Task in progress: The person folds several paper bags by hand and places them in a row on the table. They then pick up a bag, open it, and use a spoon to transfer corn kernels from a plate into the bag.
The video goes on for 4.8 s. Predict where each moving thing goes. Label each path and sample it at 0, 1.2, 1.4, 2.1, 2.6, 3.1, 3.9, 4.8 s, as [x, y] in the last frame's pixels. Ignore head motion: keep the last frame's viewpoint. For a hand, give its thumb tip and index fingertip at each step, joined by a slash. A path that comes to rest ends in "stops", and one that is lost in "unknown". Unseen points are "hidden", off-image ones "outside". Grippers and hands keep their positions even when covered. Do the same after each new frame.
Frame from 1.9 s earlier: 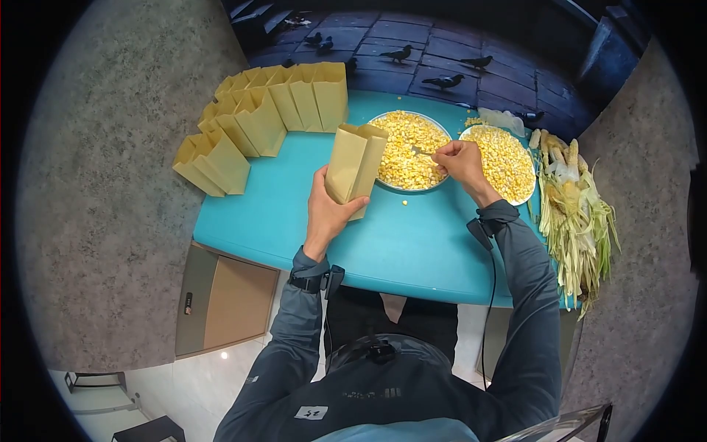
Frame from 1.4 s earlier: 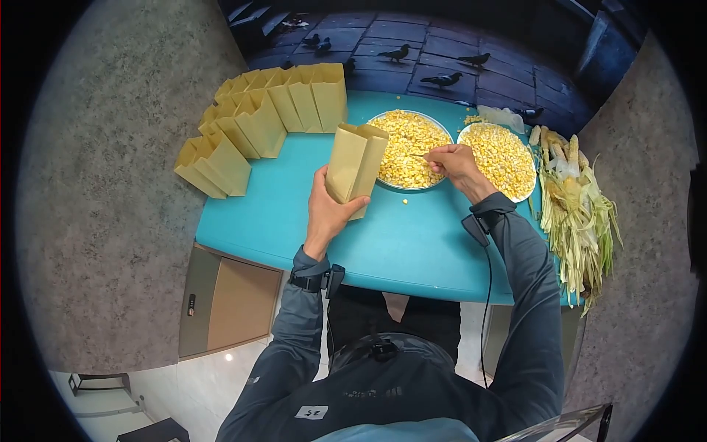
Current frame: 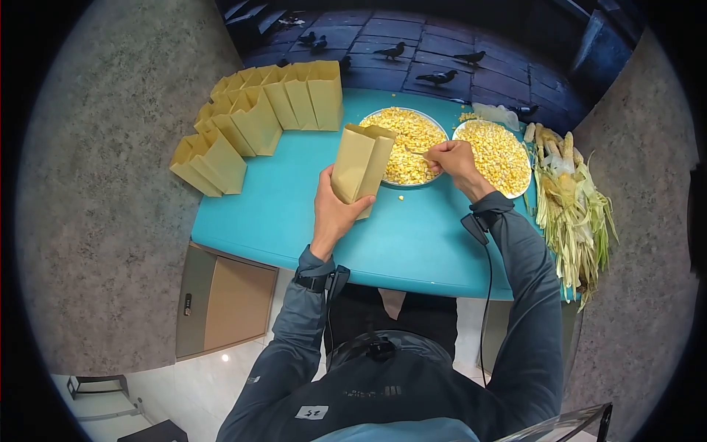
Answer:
brown paper bag: [361, 167] [373, 159] [362, 163] [362, 167] [371, 164] [380, 161] [352, 167] [381, 160]
small metal spoon: [419, 154] [438, 136] [453, 159] [424, 155] [434, 131] [432, 130] [422, 156] [417, 132]
left hand: [373, 199]/[338, 166] [381, 191]/[349, 158] [373, 193]/[340, 162] [374, 198]/[341, 166] [378, 198]/[345, 162] [387, 195]/[354, 159] [366, 198]/[331, 167] [387, 194]/[355, 157]
right hand: [426, 154]/[429, 155] [449, 138]/[451, 136] [463, 153]/[467, 155] [431, 156]/[433, 155] [445, 132]/[447, 131] [450, 138]/[451, 138] [429, 160]/[431, 161] [434, 137]/[436, 135]

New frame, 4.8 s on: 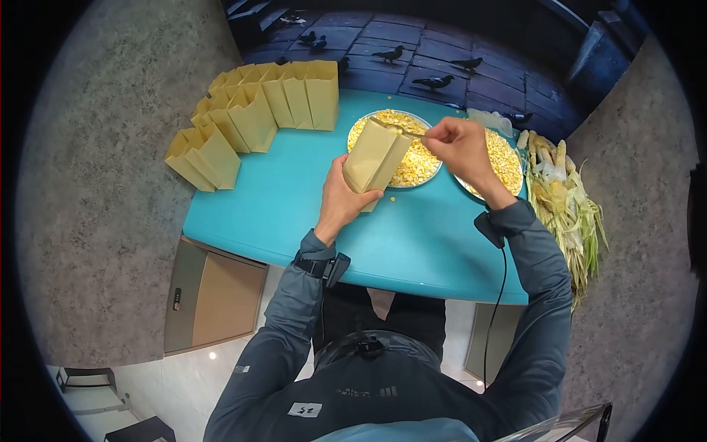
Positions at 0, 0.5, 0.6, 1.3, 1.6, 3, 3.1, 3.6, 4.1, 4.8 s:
brown paper bag: [376, 160] [361, 161] [359, 162] [360, 166] [369, 163] [343, 178] [344, 173] [331, 169] [340, 167] [357, 164]
small metal spoon: [412, 134] [423, 159] [418, 157] [421, 143] [423, 125] [433, 187] [436, 185] [441, 178] [424, 168] [422, 160]
left hand: [380, 194]/[350, 156] [369, 195]/[337, 161] [368, 196]/[335, 162] [368, 198]/[336, 163] [374, 197]/[343, 160] [367, 207]/[333, 181] [365, 202]/[333, 178] [352, 197]/[330, 177] [357, 193]/[337, 176] [362, 190]/[333, 162]
right hand: [429, 139]/[431, 138] [432, 163]/[433, 163] [424, 162]/[425, 163] [432, 146]/[435, 144] [439, 129]/[442, 128] [446, 195]/[448, 195] [450, 192]/[451, 192] [454, 174]/[456, 177] [432, 166]/[433, 168] [432, 161]/[433, 161]

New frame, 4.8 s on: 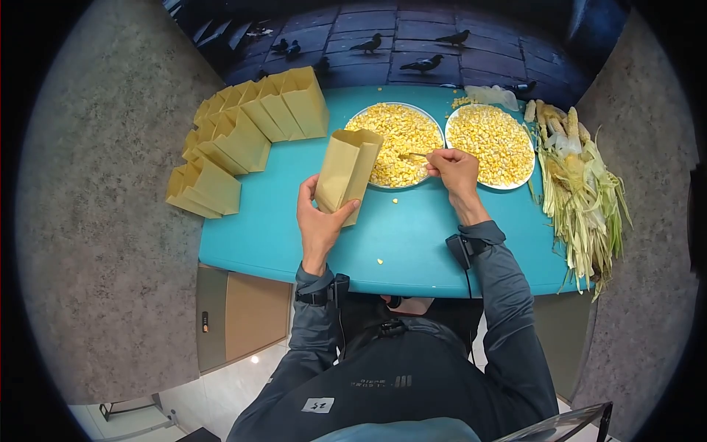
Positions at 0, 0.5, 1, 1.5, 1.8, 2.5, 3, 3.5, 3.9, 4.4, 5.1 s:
brown paper bag: [348, 173] [363, 164] [355, 165] [347, 166] [348, 169] [362, 163] [367, 167] [358, 165] [352, 166] [358, 167] [360, 165]
small metal spoon: [419, 155] [417, 126] [399, 130] [419, 154] [409, 154] [414, 122] [386, 127] [428, 133] [410, 153] [421, 135] [390, 132]
left hand: [357, 201]/[323, 176] [366, 192]/[332, 163] unknown
right hand: [430, 155]/[431, 154] [431, 122]/[433, 123] [413, 131]/[412, 128] [431, 152]/[432, 154] [416, 151]/[418, 151] [430, 118]/[432, 118] [396, 132]/[398, 131] [439, 129]/[440, 129] [418, 156]/[418, 157] [432, 135]/[434, 135] [410, 137]/[409, 136]

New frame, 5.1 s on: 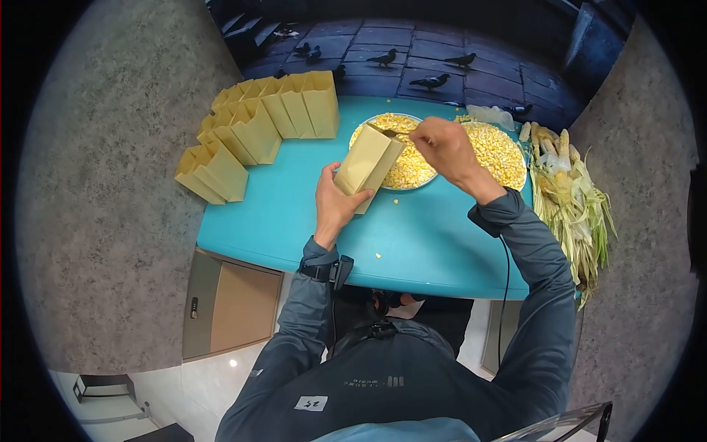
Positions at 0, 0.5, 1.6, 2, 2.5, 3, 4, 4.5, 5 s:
small metal spoon: [401, 134] [419, 157] [420, 130] [393, 141] [427, 159] [411, 156] [415, 129] [397, 135] [428, 149]
right hand: [418, 139]/[417, 138] [427, 158]/[429, 159] [434, 126]/[436, 125] [404, 139]/[401, 137] [439, 154]/[442, 154] [418, 156]/[419, 154] [427, 126]/[430, 126] [408, 136]/[409, 137] [437, 148]/[437, 148]

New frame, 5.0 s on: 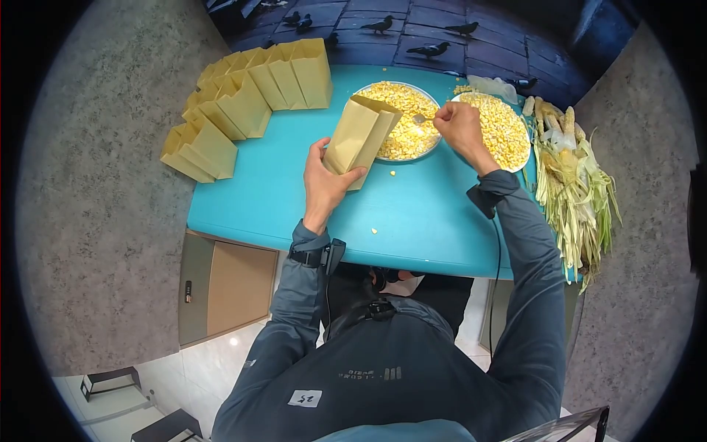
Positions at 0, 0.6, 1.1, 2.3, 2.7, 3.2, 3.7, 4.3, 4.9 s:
brown paper bag: [360, 138] [356, 140] [363, 141] [360, 138] [362, 139] [329, 157] [253, 164] [194, 199] [182, 194]
small metal spoon: [428, 118] [414, 128] [422, 101] [417, 142] stops
left hand: [364, 170]/[329, 140] [361, 171]/[326, 142] [365, 173]/[329, 142] [364, 170]/[329, 143] [362, 171]/[329, 145] [335, 192]/[301, 168] [272, 199]/[233, 195] [290, 255]/[257, 246] [288, 252]/[265, 243]
right hand: [437, 117]/[436, 117] [420, 129]/[421, 129] [439, 99]/[441, 99] [425, 144]/[429, 146] [411, 132]/[420, 112] [321, 144]/[323, 127] [233, 152]/[241, 132] [168, 191]/[170, 179] [159, 211]/[160, 194]

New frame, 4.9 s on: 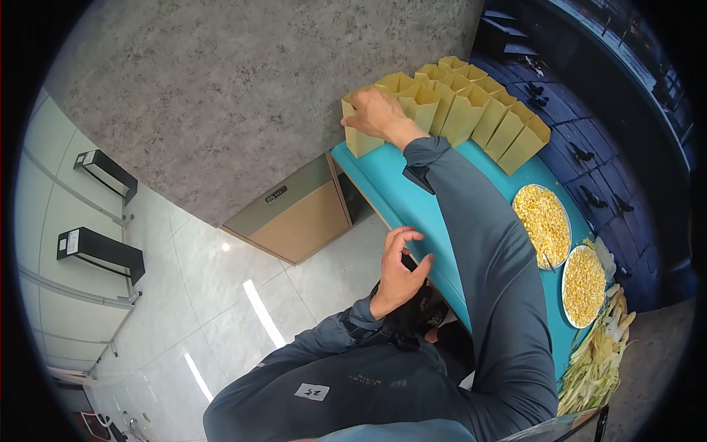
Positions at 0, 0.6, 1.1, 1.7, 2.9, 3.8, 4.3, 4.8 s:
small metal spoon: [547, 260] [547, 260] [547, 260] [547, 260] [549, 260] [555, 248] [563, 231] [558, 255]
brown paper bag: [464, 115] [461, 120] [463, 120] [476, 232] [450, 191] [505, 211] [509, 217] [496, 200]
left hand: [429, 257]/[421, 236] [439, 258]/[432, 237] [451, 253]/[443, 230] [466, 276]/[482, 205] [485, 241]/[483, 216] [502, 233]/[521, 194] [507, 240]/[522, 201] [502, 233]/[507, 193]
right hand: [346, 121]/[356, 110] [453, 93]/[462, 84] [476, 116]/[479, 112] [507, 289]/[512, 284] [555, 268]/[556, 271] [565, 259]/[564, 259] [574, 245]/[575, 242] [567, 263]/[567, 263]

